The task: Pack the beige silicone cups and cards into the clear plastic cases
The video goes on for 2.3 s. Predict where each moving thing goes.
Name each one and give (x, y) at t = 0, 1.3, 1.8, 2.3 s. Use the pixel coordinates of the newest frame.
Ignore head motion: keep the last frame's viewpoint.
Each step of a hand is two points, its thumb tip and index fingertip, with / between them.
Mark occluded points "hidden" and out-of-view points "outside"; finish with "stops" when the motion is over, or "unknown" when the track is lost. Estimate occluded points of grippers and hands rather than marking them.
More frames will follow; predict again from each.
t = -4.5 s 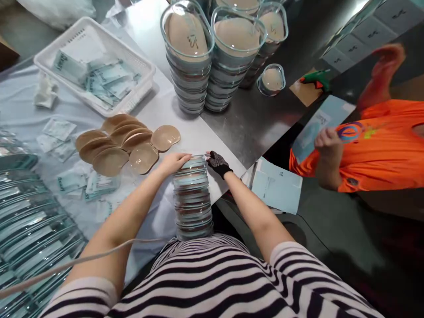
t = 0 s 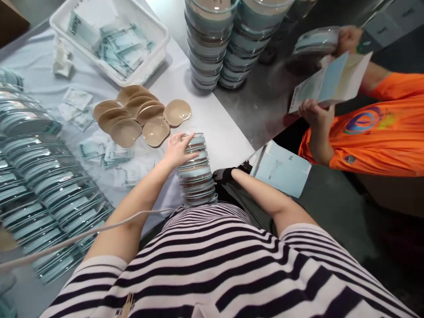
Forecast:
stack of clear plastic cases: (195, 171) (189, 151) (190, 153) (185, 157)
left hand: (197, 154)/(193, 134) (197, 190)/(195, 170) (183, 183)/(161, 168) unknown

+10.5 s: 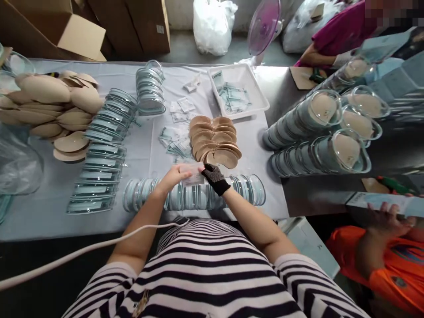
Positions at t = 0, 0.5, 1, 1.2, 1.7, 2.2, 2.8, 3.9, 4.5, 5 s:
small printed card packet: (192, 172) (226, 174) (230, 171) (231, 170) (227, 165) (214, 181) (229, 189) (253, 190) (241, 185) (238, 187)
pair of beige silicone cups: (219, 158) (219, 158) (219, 161) (218, 162) (226, 152) (212, 168) (225, 179) (229, 180) stops
left hand: (194, 173)/(191, 174) (221, 163)/(217, 168) (223, 155)/(223, 152) (222, 157)/(222, 156) (229, 160)/(223, 160) (213, 176)/(211, 171) (214, 176)/(220, 163) (224, 189)/(223, 191) (229, 187)/(220, 187) (238, 190)/(234, 173)
right hand: (199, 169)/(200, 173) (234, 170)/(225, 168) unknown

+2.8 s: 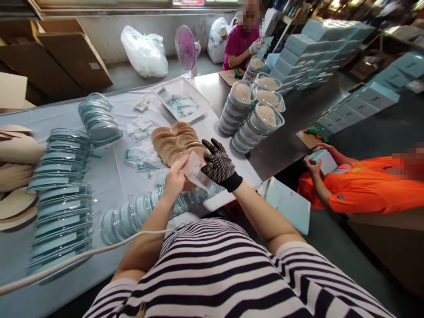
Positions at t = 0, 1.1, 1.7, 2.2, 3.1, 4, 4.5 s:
small printed card packet: (198, 172) (215, 164) (205, 164) (202, 166) (209, 168) hidden hidden
pair of beige silicone cups: (192, 166) (195, 165) (195, 163) (195, 165) (198, 170) (195, 180) hidden
left hand: (183, 168)/(184, 156) (190, 171)/(193, 176) (195, 169)/(189, 173) (203, 169)/(197, 158) (202, 173)/(192, 169) (182, 168)/(198, 166) (219, 164)/(222, 167)
right hand: (202, 165)/(204, 167) (216, 153)/(222, 158) (211, 157)/(213, 161) (205, 165)/(209, 167) (211, 152)/(210, 155) (202, 182)/(196, 173) unknown

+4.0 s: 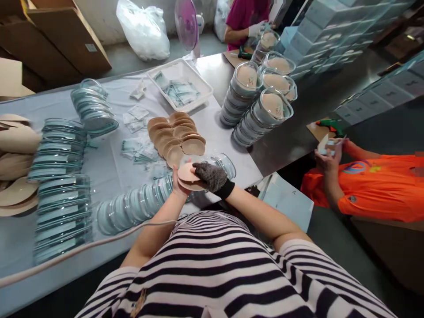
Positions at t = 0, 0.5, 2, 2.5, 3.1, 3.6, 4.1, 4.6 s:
pair of beige silicone cups: (189, 176) hidden (225, 168) hidden hidden hidden hidden hidden
small printed card packet: hidden hidden hidden (147, 163) (195, 163) (206, 150) (200, 149) hidden
pair of beige silicone cups: (184, 150) (184, 150) (184, 150) (184, 150) (184, 150) (195, 148) (193, 160) (202, 173)
left hand: (176, 163)/(194, 162) (217, 160)/(220, 163) (164, 160)/(162, 162) (150, 161)/(152, 161) (193, 156)/(190, 162) (198, 141)/(196, 147) (190, 151)/(198, 155) (191, 162)/(196, 159)

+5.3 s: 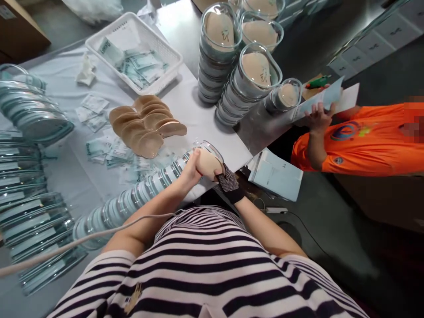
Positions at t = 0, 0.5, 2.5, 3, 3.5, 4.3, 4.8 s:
pair of beige silicone cups: (209, 164) (223, 163) (208, 165) hidden hidden hidden hidden
small printed card packet: hidden hidden hidden hidden (137, 166) (179, 150) (180, 138)
pair of beige silicone cups: (161, 137) (161, 137) (161, 137) (161, 137) (161, 137) (161, 137) (177, 138)
left hand: (197, 146)/(204, 150) (203, 158)/(204, 158) (204, 178)/(203, 169) (201, 169)/(199, 163) (140, 167)/(136, 170) (168, 138)/(166, 139) (171, 132)/(176, 142)
right hand: (214, 168)/(215, 157) (227, 171)/(228, 162) (210, 175)/(212, 172) (209, 171)/(210, 177) (201, 161)/(201, 166) (186, 148)/(185, 153) (183, 129)/(183, 126)

